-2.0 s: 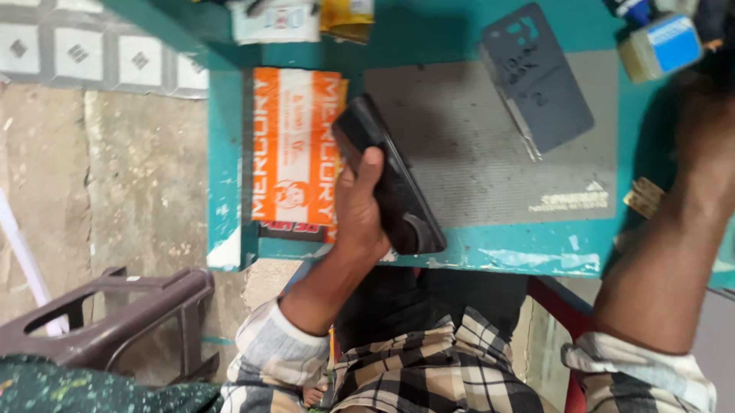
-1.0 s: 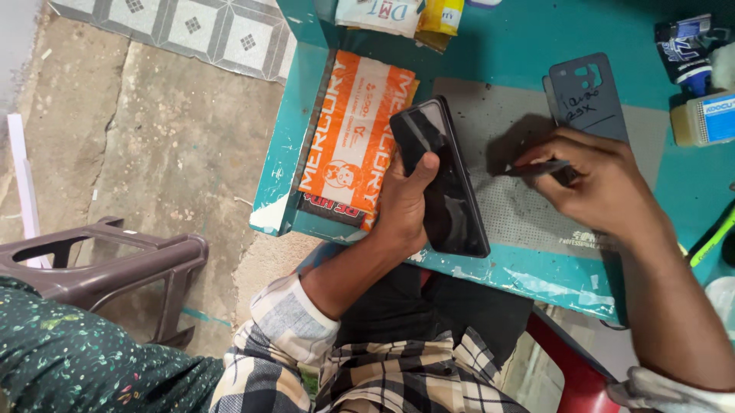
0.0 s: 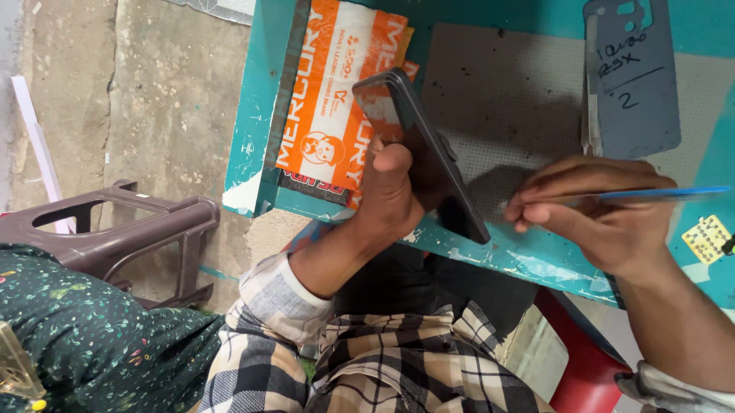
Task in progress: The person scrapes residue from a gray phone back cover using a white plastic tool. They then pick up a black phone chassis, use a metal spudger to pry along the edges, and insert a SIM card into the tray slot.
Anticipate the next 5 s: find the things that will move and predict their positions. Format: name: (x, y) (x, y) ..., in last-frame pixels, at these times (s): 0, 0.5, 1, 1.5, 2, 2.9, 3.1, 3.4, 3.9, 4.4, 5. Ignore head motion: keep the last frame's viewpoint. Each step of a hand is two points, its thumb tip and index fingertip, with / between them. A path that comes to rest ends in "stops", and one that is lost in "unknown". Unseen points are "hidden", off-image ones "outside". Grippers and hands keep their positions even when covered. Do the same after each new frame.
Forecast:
black smartphone: (423, 155) (419, 145) (418, 146) (426, 147) (428, 147) (430, 128) (429, 128) (431, 131) (438, 140) (434, 136) (450, 148)
metal spudger with blue and black handle: (626, 196) (603, 226) (591, 189) (538, 153) (523, 152) (551, 101) stops
left hand: (380, 160)/(439, 116) (379, 154)/(428, 137) (380, 155)/(422, 130) (385, 146)/(441, 115) (388, 140)/(448, 121) (412, 131)/(418, 89) (421, 136)/(426, 99) (432, 144)/(427, 109) (455, 158)/(440, 128) (453, 154)/(438, 125) (460, 156)/(446, 124)
right hand: (530, 205)/(530, 193) (514, 210)/(524, 195) (516, 204)/(511, 194) (501, 196)/(496, 200) (499, 194)/(493, 201) (517, 195)/(518, 184) (509, 190)/(511, 184) (504, 187)/(508, 182) (510, 191)/(521, 186) (506, 190)/(513, 181) (504, 203)/(515, 188)

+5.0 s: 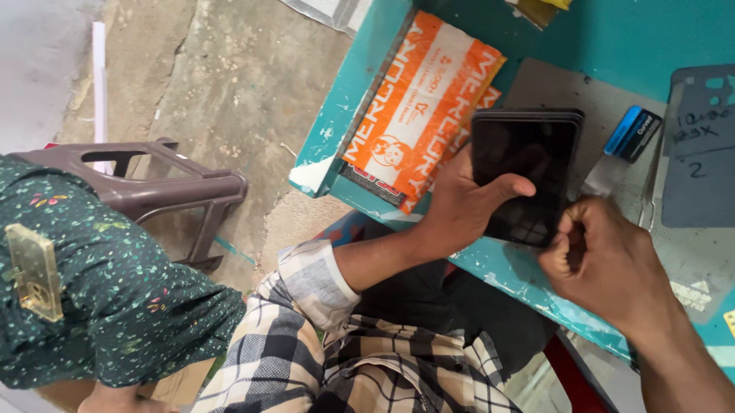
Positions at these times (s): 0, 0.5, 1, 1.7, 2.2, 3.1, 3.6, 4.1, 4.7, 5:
black smartphone: (524, 174) (534, 176) (507, 185) (444, 179) (453, 174) (512, 155) (489, 180) (491, 176) (565, 200) (675, 260)
small black SIM tray: hidden hidden hidden hidden hidden (582, 214) (589, 201) (568, 142) stops
left hand: (534, 184)/(523, 152) (536, 189)/(532, 161) (531, 197)/(514, 147) (480, 189)/(471, 123) (494, 176)/(492, 131) (519, 141)/(514, 109) (456, 139)/(492, 173) (464, 136)/(495, 172) (510, 192)/(523, 167) (575, 269)/(622, 258)
right hand: (555, 239)/(571, 227) (559, 231)/(573, 220) (370, 244)/(364, 240) (271, 290)/(263, 306) (283, 270)/(277, 289) (600, 217)/(595, 206) (612, 214)/(604, 194) (565, 264)/(568, 242) (652, 248)/(662, 225) outside

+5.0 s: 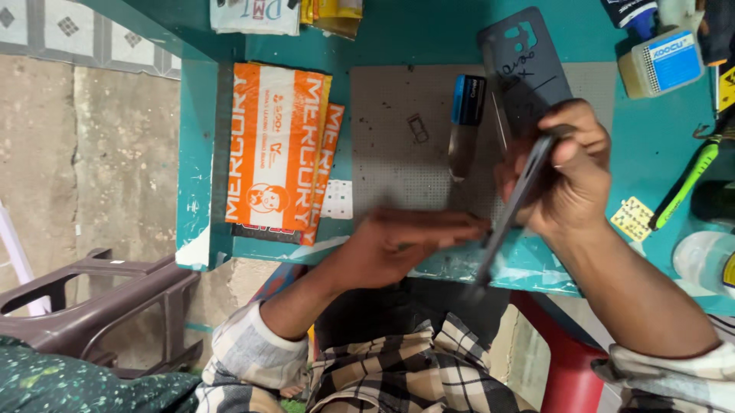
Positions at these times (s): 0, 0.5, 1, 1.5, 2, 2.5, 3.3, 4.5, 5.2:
black smartphone: (517, 206) (503, 213) (507, 210) (505, 206) (510, 203) (538, 179) (559, 159) (566, 159) (575, 149)
left hand: (449, 245)/(475, 222) (490, 186)/(493, 171) (486, 179)/(491, 158) (479, 170)/(485, 152) (487, 178)/(486, 149) (493, 203)/(496, 174) (483, 236)/(496, 192) (473, 234)/(491, 196) (479, 226)/(495, 178)
right hand: (574, 149)/(550, 141) (520, 165)/(524, 146) (511, 153)/(524, 140) (507, 146)/(522, 138) (522, 140)/(532, 132) (566, 112)/(574, 109) (613, 97)/(611, 107) (620, 105)/(629, 103) (629, 85)/(627, 97)

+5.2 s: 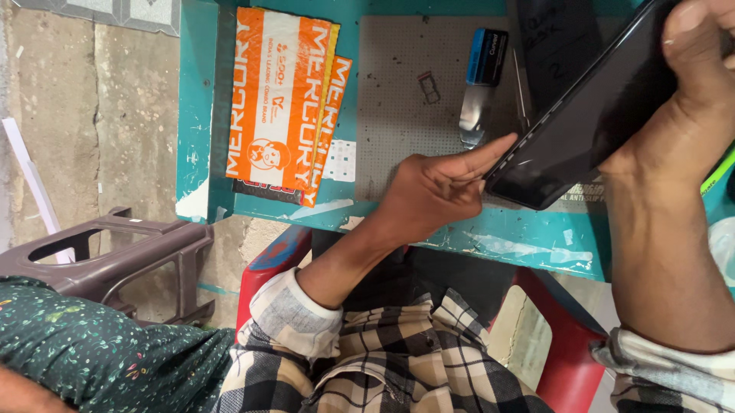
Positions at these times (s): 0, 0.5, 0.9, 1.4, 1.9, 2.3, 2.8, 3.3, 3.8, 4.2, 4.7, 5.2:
black smartphone: (597, 109) (618, 84) (607, 72) (528, 92) (534, 92) (534, 88) (521, 92) (518, 94) (532, 109) (575, 127) (540, 98) (546, 86)
left hand: (484, 193)/(505, 141) (508, 167)/(502, 122) (500, 149)/(500, 111) (430, 122)/(435, 73) (438, 137)/(439, 71) (442, 138)/(441, 65) (429, 143)/(430, 64) (419, 148)/(426, 69) (430, 163)/(443, 116) (444, 197)/(449, 167) (435, 165)/(436, 116) (424, 149)/(437, 104)
right hand: (669, 31)/(664, 47) (731, 4)/(713, 5) outside (618, 26)/(608, 74) (621, 30)/(613, 69) (625, 27)/(614, 55) (617, 29)/(604, 47) (618, 31)/(602, 53) (634, 46)/(617, 71) (697, 84)/(661, 96) (662, 27)/(621, 7) (672, 41)/(635, 7)

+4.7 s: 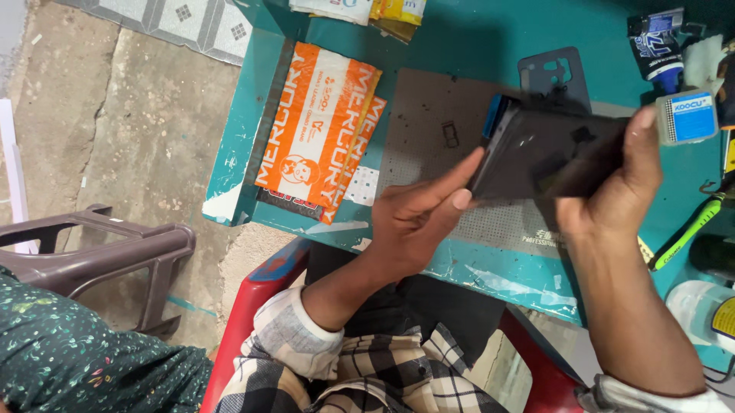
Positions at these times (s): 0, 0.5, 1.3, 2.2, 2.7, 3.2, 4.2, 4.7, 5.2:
black smartphone: (557, 155) (566, 146) (560, 155) (558, 143) (559, 140) (554, 134) (536, 127) (495, 167) (517, 170)
left hand: (466, 197)/(471, 156) (461, 182)/(476, 146) (455, 166)/(465, 148) (461, 171)/(475, 135) (461, 161)/(473, 128) (457, 150)/(471, 118) (443, 126)/(448, 96) (443, 141)/(453, 103) (466, 158)/(476, 130)
right hand: (654, 115)/(621, 96) (664, 127)/(633, 98) (651, 140)/(627, 154) (656, 123)/(636, 103) (658, 118)/(643, 111) (654, 114)/(631, 107) (627, 132)/(597, 121) (505, 166)/(496, 164) (534, 172)/(513, 179)

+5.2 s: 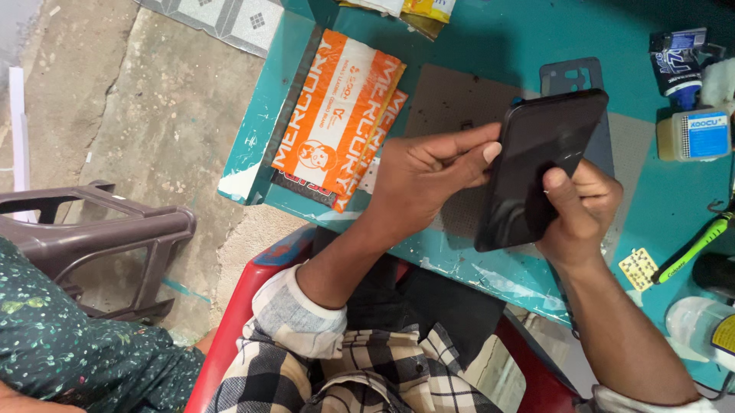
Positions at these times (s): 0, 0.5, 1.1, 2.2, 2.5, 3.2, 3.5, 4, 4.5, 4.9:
black smartphone: (537, 169) (546, 165) (612, 139) (585, 138) (524, 136) (553, 172) (565, 181) (574, 194) (574, 199) (564, 204)
left hand: (489, 152)/(501, 126) (499, 172)/(510, 138) (510, 232)/(523, 205) (502, 173)/(491, 122) (457, 143)/(453, 99) (516, 184)/(517, 155) (515, 180)/(521, 152) (503, 198)/(522, 166) (505, 203)/(522, 176) (497, 199)/(519, 169)
right hand: (553, 172)/(530, 179) (567, 167)/(546, 151) (652, 142)/(604, 139) (612, 139)/(599, 119) (593, 163)/(571, 126) (559, 187)/(544, 177) (560, 201)/(551, 185) (553, 213)/(574, 169) (549, 217)/(586, 169) (541, 217)/(585, 168)

